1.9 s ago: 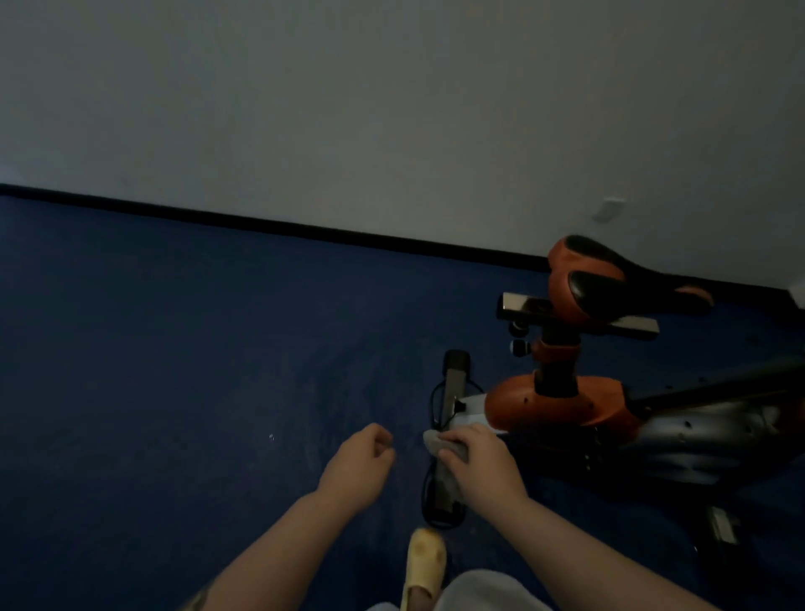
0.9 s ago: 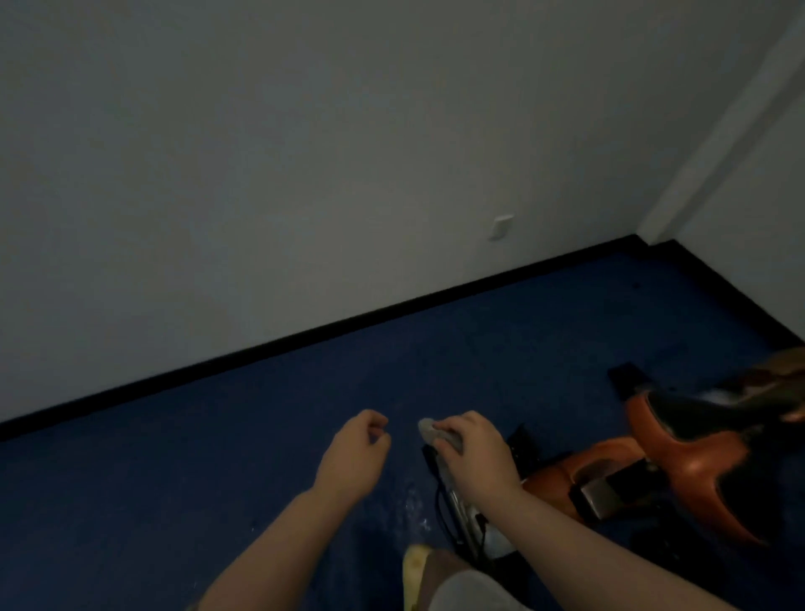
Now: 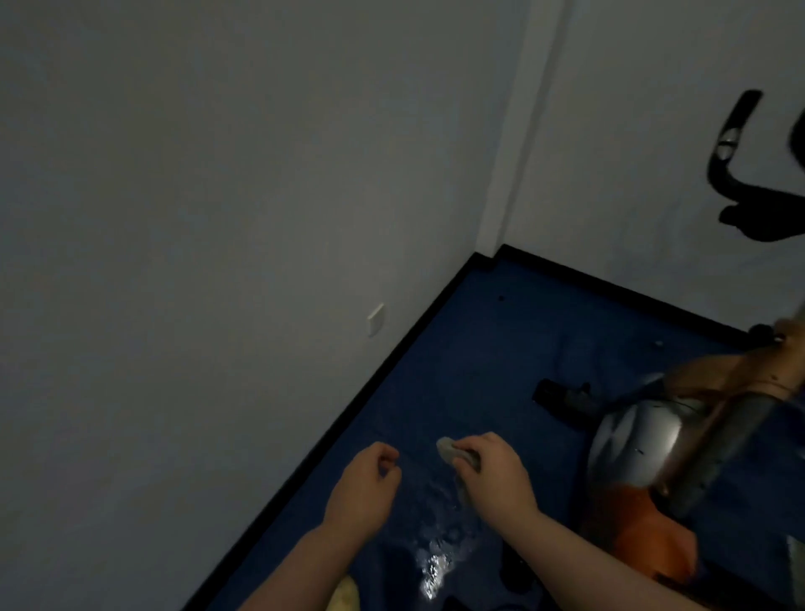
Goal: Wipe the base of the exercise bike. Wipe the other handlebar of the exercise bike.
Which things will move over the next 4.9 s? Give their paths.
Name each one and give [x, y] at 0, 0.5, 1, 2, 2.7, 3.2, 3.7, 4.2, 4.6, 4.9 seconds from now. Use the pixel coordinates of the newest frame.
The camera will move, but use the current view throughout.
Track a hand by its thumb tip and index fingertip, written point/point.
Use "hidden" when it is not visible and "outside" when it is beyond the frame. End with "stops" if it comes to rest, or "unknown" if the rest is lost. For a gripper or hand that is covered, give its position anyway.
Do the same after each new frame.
gray rag: [454, 454] [490, 377] [626, 337] [758, 187] outside outside [774, 180] [768, 196] [783, 192] [796, 195]
left hand: [395, 467]/[398, 454] [424, 374]/[434, 371] [560, 315]/[570, 312] [723, 183]/[741, 178] [764, 185]/[777, 183] [757, 186]/[776, 187] [754, 183]/[762, 195] [737, 184]/[749, 210] [755, 180]/[767, 198] [775, 181]/[792, 170]
right hand: [452, 453]/[452, 444] [488, 374]/[492, 366] [630, 333]/[634, 328] [761, 192]/[770, 186] outside outside [781, 185]/[782, 185] [772, 200]/[768, 200] [787, 203]/[788, 194] [790, 204]/[792, 198]

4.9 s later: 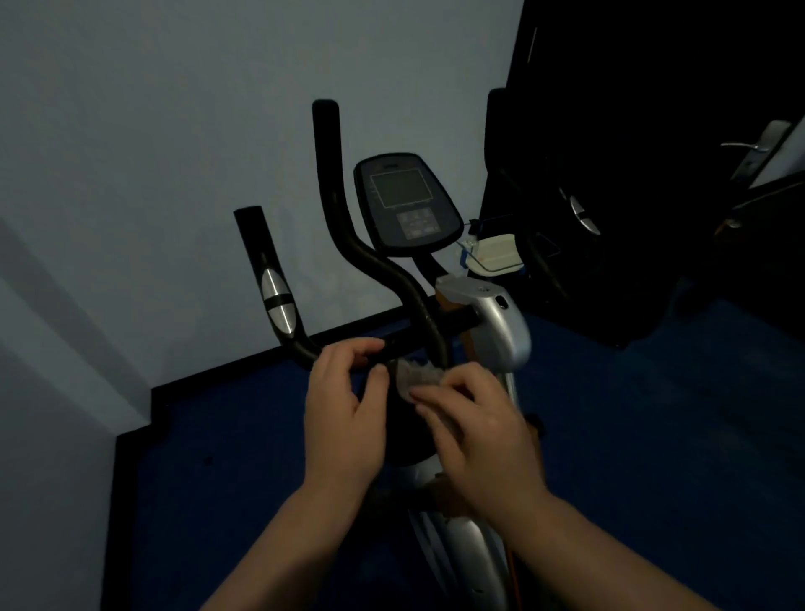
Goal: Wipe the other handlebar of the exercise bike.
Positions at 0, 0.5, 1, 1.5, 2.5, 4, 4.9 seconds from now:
gray rag: [419, 380] [416, 300] [407, 297] [399, 286] [334, 235] [351, 164] [348, 132]
left hand: [380, 365]/[387, 344] [391, 328]/[394, 320] [386, 328]/[392, 324] [353, 294]/[359, 281] [292, 226]/[293, 220] stops
right hand: [425, 403]/[418, 387] [416, 300]/[423, 305] [406, 281]/[411, 285] [399, 281]/[403, 283] [324, 210]/[334, 211] [339, 156]/[343, 149] [333, 117]/[336, 111]

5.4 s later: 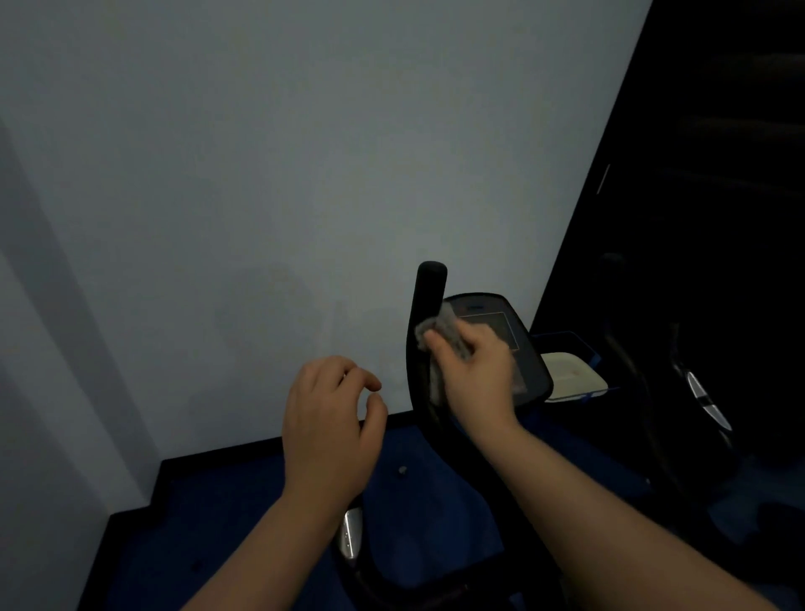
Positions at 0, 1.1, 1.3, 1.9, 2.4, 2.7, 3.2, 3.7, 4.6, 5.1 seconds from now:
gray rag: [441, 336] [479, 420] [471, 441] outside [557, 541] [549, 531] [567, 521] [551, 525] [481, 582] [436, 592]
left hand: [370, 390]/[375, 391] [382, 390]/[393, 391] [435, 473]/[449, 469] [509, 571]/[489, 524] [513, 577]/[493, 536] [516, 580]/[496, 539] [516, 580]/[494, 537] [515, 581]/[493, 536] [364, 548]/[377, 505] [366, 549]/[388, 512]
right hand: [428, 331]/[427, 323] [462, 439]/[445, 406] [449, 459]/[447, 421] outside [573, 573]/[567, 544] [560, 559]/[550, 538] [578, 536]/[570, 518] [557, 551]/[553, 537] [491, 610]/[470, 561] [424, 603]/[403, 545]

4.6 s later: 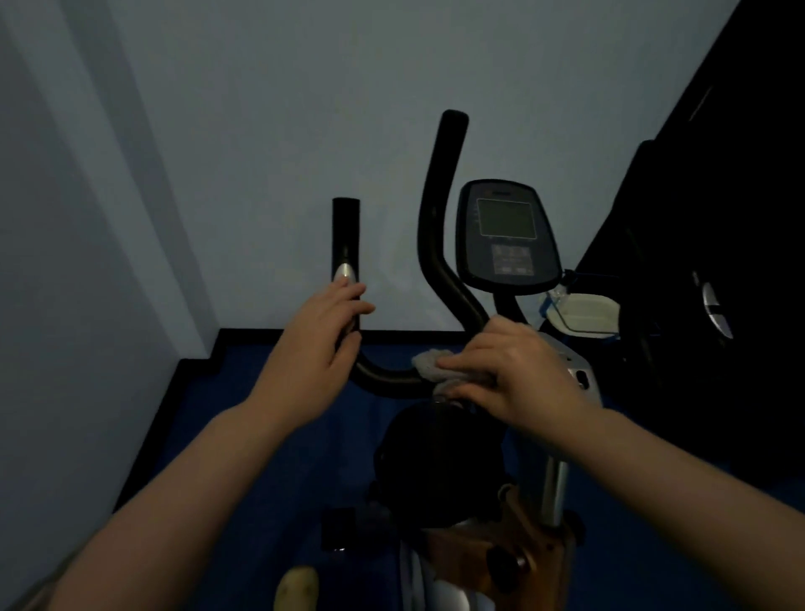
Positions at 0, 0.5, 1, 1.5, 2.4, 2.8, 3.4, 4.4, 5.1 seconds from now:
gray rag: [443, 373] [405, 370] [374, 363] [349, 339] [343, 257] [329, 199] [346, 246] [397, 385] [353, 367]
left hand: [355, 330]/[371, 305] [356, 330]/[379, 315] [331, 288]/[359, 285] [324, 257]/[346, 253] [314, 220]/[336, 184] [296, 209]/[303, 171] [318, 224]/[342, 202] [362, 306]/[383, 299] [368, 306]/[390, 278]
right hand: [445, 392]/[438, 359] [393, 372]/[387, 337] [364, 357]/[369, 348] [320, 327]/[355, 310] [350, 256]/[356, 267] [332, 193]/[343, 191] [340, 248]/[349, 266] [392, 396]/[385, 373] [324, 351]/[338, 358]

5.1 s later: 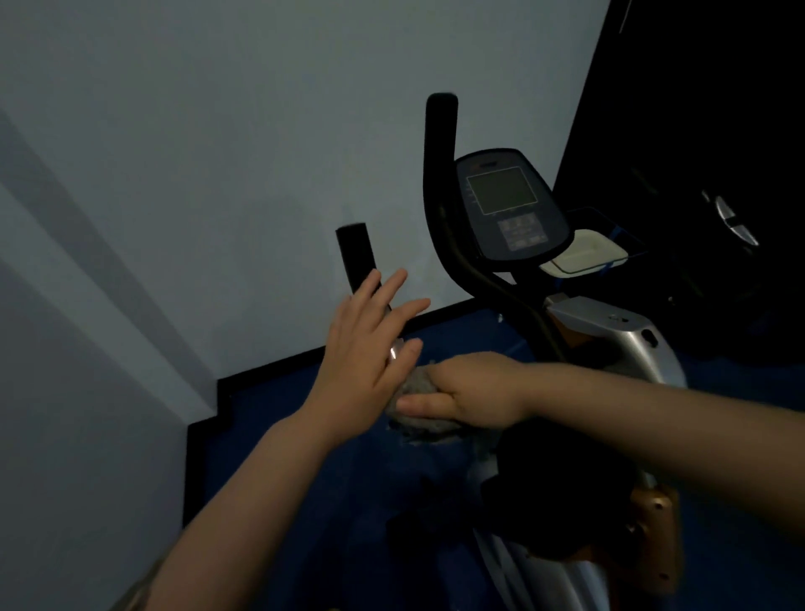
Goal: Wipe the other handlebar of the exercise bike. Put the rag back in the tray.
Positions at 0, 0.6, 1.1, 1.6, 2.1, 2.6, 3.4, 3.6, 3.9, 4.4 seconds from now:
gray rag: [421, 406] [361, 250] [356, 242] [423, 383] [479, 393] [445, 384] outside outside hidden hidden
left hand: [417, 337]/[424, 298] [332, 228]/[362, 212] [327, 241]/[345, 211] [414, 316]/[437, 294] [431, 341]/[449, 332] [387, 415]/[406, 365] outside outside outside unknown
right hand: [391, 402]/[397, 398] [335, 239]/[358, 255] [332, 241]/[351, 245] [404, 398]/[414, 361] [484, 399]/[455, 386] [428, 407]/[416, 383] outside outside unknown

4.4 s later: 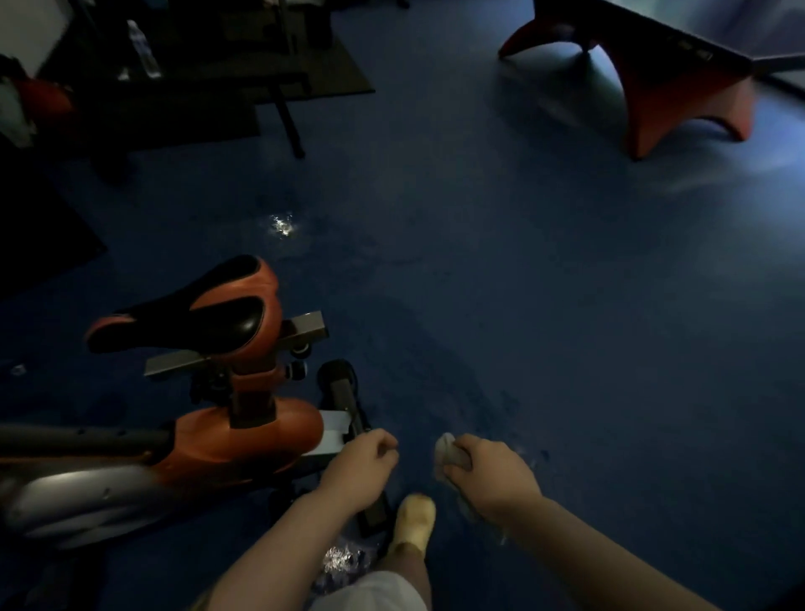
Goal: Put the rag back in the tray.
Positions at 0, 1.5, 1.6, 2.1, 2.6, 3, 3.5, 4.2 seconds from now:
gray rag: [450, 459] [371, 182] [355, 178] [290, 154] [243, 127] [198, 130] [102, 147] outside
left hand: [395, 450]/[398, 444] [345, 221]/[348, 221] [330, 217]/[333, 218] [265, 181]/[266, 186] [230, 156]/[229, 161] [186, 159]/[186, 165] [90, 175]/[94, 179] outside
right hand: [448, 455]/[451, 447] [368, 177]/[363, 182] [353, 172]/[348, 178] [285, 149]/[288, 157] [241, 124]/[241, 131] [194, 126]/[195, 133] [94, 141]/[97, 151] outside

